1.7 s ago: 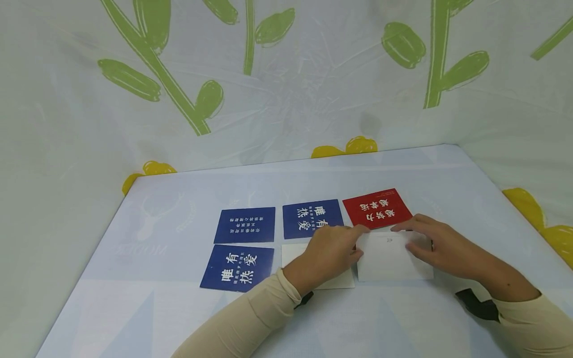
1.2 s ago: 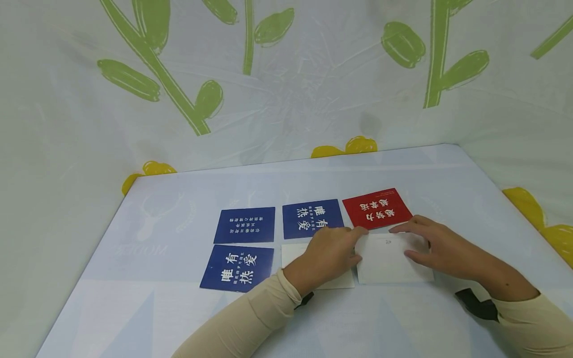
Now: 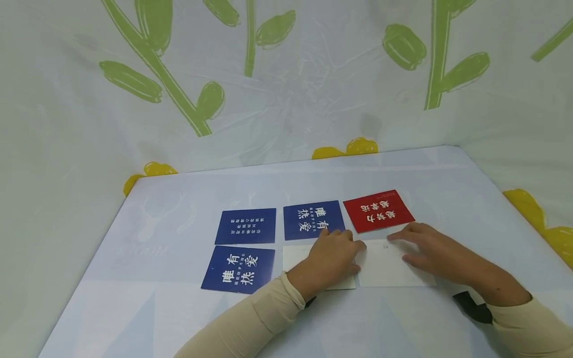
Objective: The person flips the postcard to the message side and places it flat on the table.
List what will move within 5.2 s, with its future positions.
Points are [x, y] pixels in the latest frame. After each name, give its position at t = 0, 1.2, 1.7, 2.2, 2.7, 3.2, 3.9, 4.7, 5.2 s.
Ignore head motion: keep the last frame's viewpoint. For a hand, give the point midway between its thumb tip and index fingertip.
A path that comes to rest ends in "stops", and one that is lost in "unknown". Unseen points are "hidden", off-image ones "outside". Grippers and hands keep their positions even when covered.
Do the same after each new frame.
left hand: [362, 260] [361, 264] [362, 264] [361, 264] [361, 264] [361, 264] [365, 260] [364, 216] [364, 214]
right hand: [394, 254] [393, 240] [389, 218] [385, 212] stops

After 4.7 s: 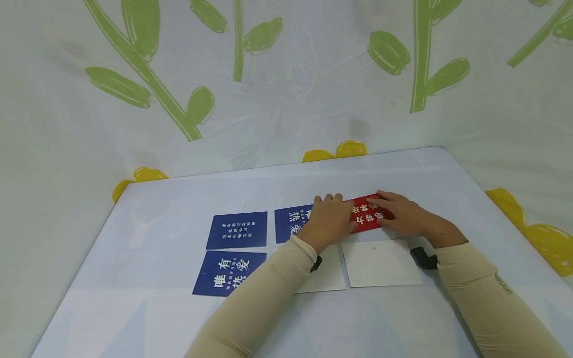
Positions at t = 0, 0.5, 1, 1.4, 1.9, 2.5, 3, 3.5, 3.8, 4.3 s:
left hand: [354, 217] [353, 215] [354, 214] [354, 214] [354, 212] [355, 211] [353, 208] [344, 205] stops

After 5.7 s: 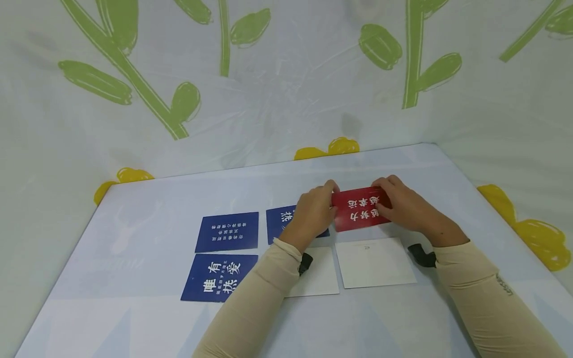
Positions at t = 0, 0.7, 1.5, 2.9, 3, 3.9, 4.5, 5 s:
right hand: [373, 198] [376, 194] [376, 194] [379, 196] [377, 197] [380, 201] [380, 206] [376, 215]

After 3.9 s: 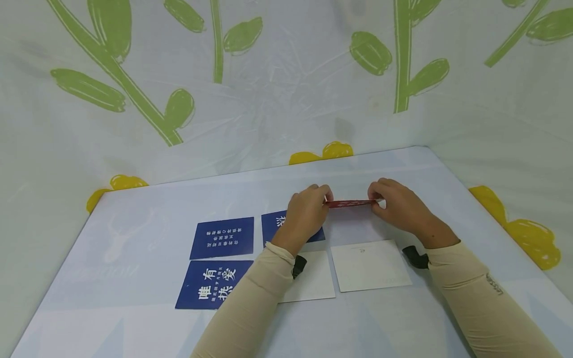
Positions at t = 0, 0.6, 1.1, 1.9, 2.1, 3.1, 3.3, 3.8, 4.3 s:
red postcard with white back: [353, 203] [354, 207] [353, 210] [354, 213] [354, 214] stops
left hand: [330, 203] [330, 208] [330, 214] [339, 224] [340, 225] [340, 231] [340, 231] [339, 231] [347, 217]
right hand: [374, 204] [373, 209] [370, 217] [368, 222] [365, 224] [358, 226] stops

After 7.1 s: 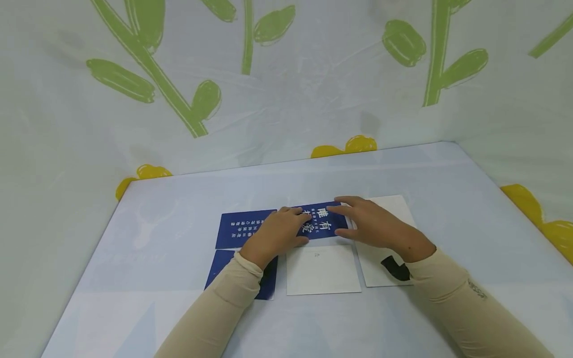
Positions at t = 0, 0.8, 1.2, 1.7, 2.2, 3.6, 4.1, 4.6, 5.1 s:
left hand: [309, 230] [309, 231] [308, 230] [308, 230] [309, 231] [303, 226] [302, 227] [299, 224] [297, 222]

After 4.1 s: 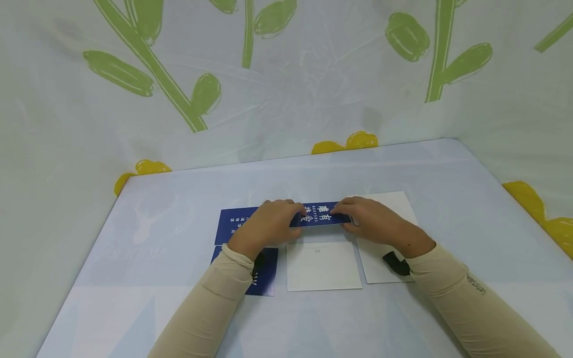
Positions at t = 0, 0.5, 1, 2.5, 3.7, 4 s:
left hand: [303, 223] [300, 221] [298, 219] [297, 215] stops

